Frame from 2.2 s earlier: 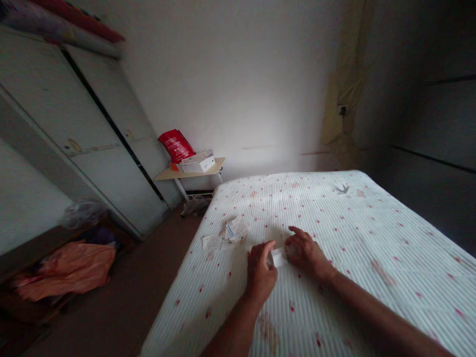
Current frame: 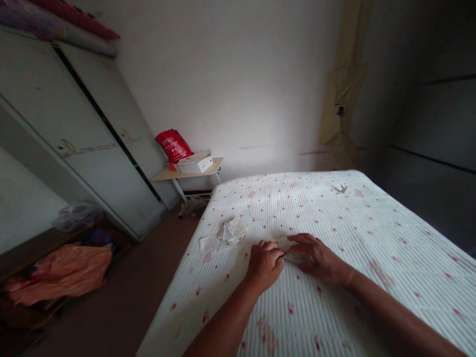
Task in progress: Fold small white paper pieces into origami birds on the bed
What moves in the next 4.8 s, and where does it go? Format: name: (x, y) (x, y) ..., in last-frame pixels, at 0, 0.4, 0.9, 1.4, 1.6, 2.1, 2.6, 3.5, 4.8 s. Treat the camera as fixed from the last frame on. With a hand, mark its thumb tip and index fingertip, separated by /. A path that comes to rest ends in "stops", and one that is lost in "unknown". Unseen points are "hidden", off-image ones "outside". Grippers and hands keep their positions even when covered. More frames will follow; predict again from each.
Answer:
left hand: (281, 261)/(287, 257) (275, 248)/(273, 252) (271, 250)/(278, 243) (272, 252)/(278, 248) (272, 252)/(278, 248) (273, 252)/(280, 244) (273, 253)/(278, 243) (274, 255)/(279, 251) (278, 259)/(284, 255)

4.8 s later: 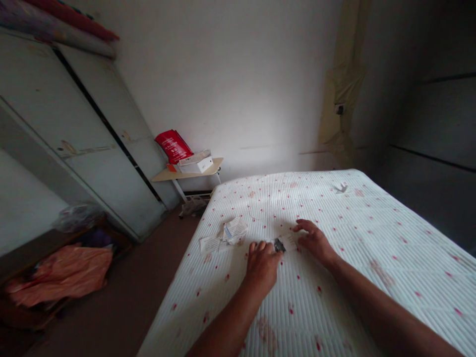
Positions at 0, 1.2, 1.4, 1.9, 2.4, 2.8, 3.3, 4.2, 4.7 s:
left hand: (278, 259)/(285, 255) (274, 251)/(272, 250) (268, 252)/(269, 251) (264, 253)/(267, 253) (270, 253)/(267, 252) (268, 253)/(267, 252) (272, 253)/(265, 235) (270, 254)/(271, 246) (267, 253)/(273, 251)
right hand: (301, 241)/(294, 233) (294, 247)/(289, 250) (294, 248)/(289, 250) (287, 246)/(288, 250) (287, 247)/(288, 247) (303, 244)/(299, 242) (292, 248)/(287, 230) (293, 248)/(289, 242) (295, 248)/(292, 248)

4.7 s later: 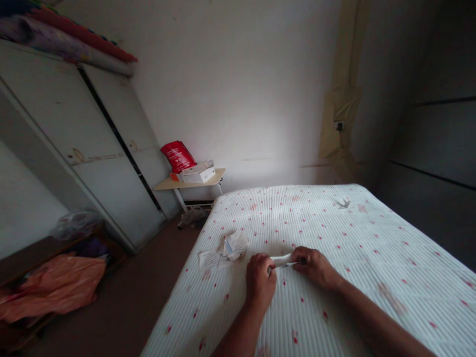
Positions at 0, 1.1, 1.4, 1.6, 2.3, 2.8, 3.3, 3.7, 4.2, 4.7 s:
right hand: (298, 266)/(295, 266) (293, 258)/(293, 260) (293, 261)/(293, 262) (292, 261)/(293, 262) (291, 262)/(285, 261) (290, 260)/(290, 264) (290, 265)/(290, 264) (287, 263)/(285, 269) (288, 263)/(283, 260) (289, 264)/(285, 260)

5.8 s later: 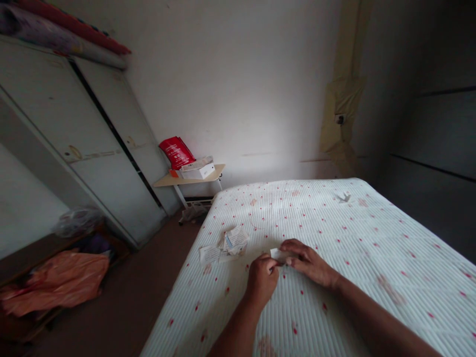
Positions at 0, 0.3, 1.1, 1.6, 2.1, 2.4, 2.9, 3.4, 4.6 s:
left hand: (273, 268)/(282, 270) (269, 264)/(275, 271) (267, 269)/(278, 269) (269, 266)/(281, 267) (278, 270)/(283, 269) (274, 265)/(274, 277) (274, 269)/(284, 257) (276, 268)/(287, 263) (272, 269)/(286, 268)
right hand: (288, 260)/(280, 253) (296, 274)/(288, 261) (291, 259)/(289, 264) (292, 261)/(290, 266) (291, 264)/(289, 266) (290, 261)/(288, 264) stops

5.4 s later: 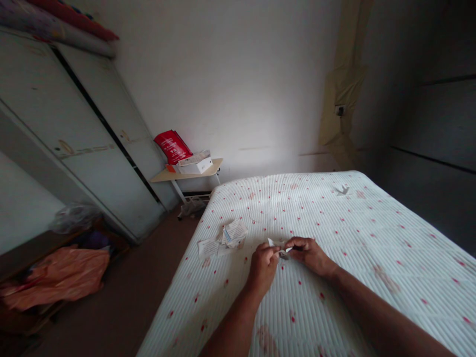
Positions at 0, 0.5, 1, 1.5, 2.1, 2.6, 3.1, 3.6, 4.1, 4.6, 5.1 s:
left hand: (275, 254)/(283, 252) (274, 253)/(277, 258) (277, 246)/(279, 253) (276, 244)/(278, 249) (277, 256)/(278, 263) (276, 256)/(281, 255) (280, 256)/(286, 251) (275, 253)/(275, 245) (271, 250)/(273, 247) (266, 260)/(277, 254) (267, 259)/(278, 256)
right hand: (287, 251)/(285, 253) (286, 250)/(284, 252) (289, 244)/(289, 247) (291, 241)/(292, 245) (287, 250)/(287, 252) (288, 248)/(290, 249) (289, 245)/(291, 248) (288, 246)/(287, 249) (291, 248)/(294, 250) (297, 258)/(286, 251) (292, 247)/(287, 233)

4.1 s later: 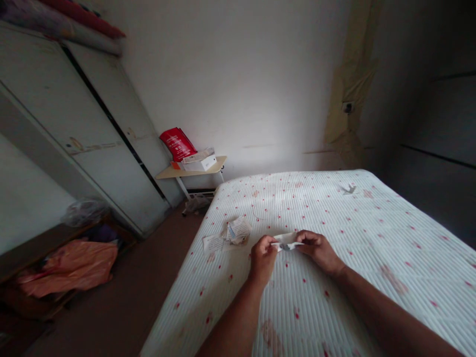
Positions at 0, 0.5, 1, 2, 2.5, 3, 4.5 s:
small white printed paper square: (286, 242) (285, 246) (290, 250) (294, 253) (294, 255) (292, 254) (289, 257)
left hand: (275, 247)/(278, 245) (270, 257)/(282, 251) (272, 256)/(283, 254) (273, 258)/(286, 253) (275, 261)/(289, 253) (274, 259)/(288, 251) (282, 259)/(293, 259)
right hand: (296, 245)/(299, 247) (302, 256)/(291, 248) (297, 244)/(292, 231) (296, 242)/(294, 239) (291, 244)/(290, 241) (291, 244)/(292, 248) (294, 258)/(288, 234)

